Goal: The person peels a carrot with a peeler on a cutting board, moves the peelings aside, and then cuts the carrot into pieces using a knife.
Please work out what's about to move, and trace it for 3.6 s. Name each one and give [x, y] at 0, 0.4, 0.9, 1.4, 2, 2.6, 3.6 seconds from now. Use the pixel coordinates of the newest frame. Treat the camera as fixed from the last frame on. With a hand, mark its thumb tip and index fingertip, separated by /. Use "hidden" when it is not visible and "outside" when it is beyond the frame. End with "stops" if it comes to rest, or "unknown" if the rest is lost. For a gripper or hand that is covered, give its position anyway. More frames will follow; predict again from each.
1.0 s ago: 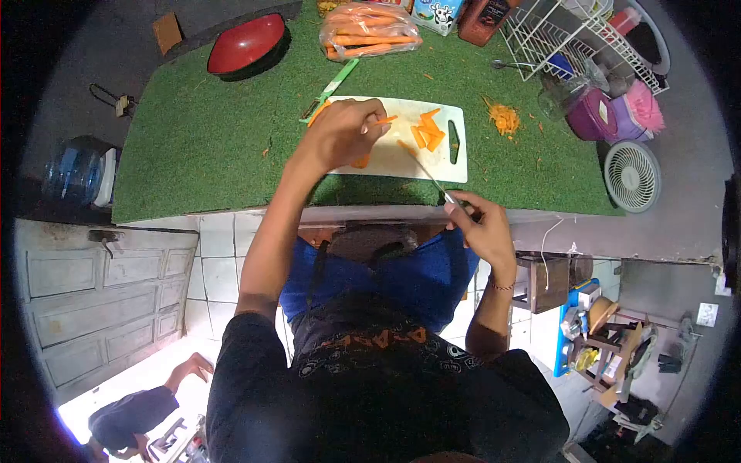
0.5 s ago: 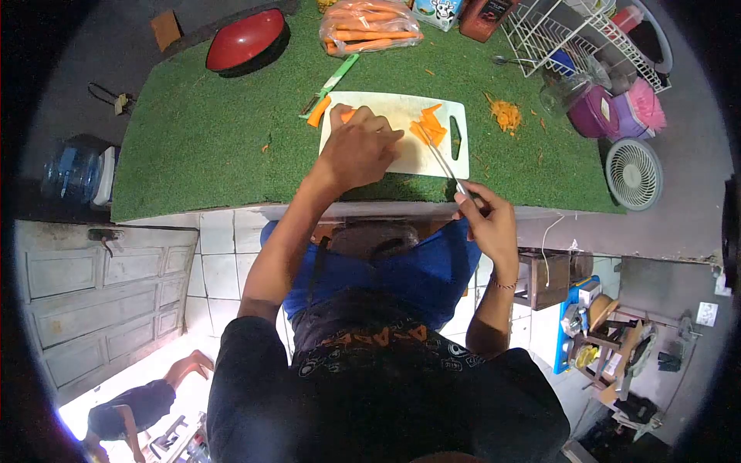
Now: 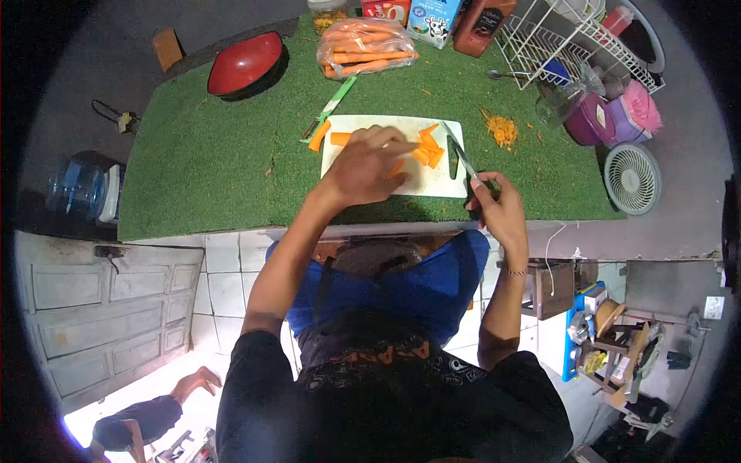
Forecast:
kitchen knife: [462, 157] [465, 152] [475, 139] [476, 141] [471, 145] [447, 158] [434, 160]
bunch of carrot slices: [428, 148] [432, 145] [410, 157] [385, 151] [357, 146] stops
left hand: [407, 182]/[414, 149] [436, 153]/[433, 135] [402, 160]/[409, 141] [392, 161]/[388, 157] [428, 152]/[417, 143] [417, 166]/[420, 153] [418, 167]/[420, 149]
right hand: [473, 181]/[475, 183] [475, 173]/[475, 173] [480, 162]/[477, 157] [481, 160]/[478, 158] [477, 160]/[475, 162] [457, 181]/[464, 176] [441, 187]/[445, 187]

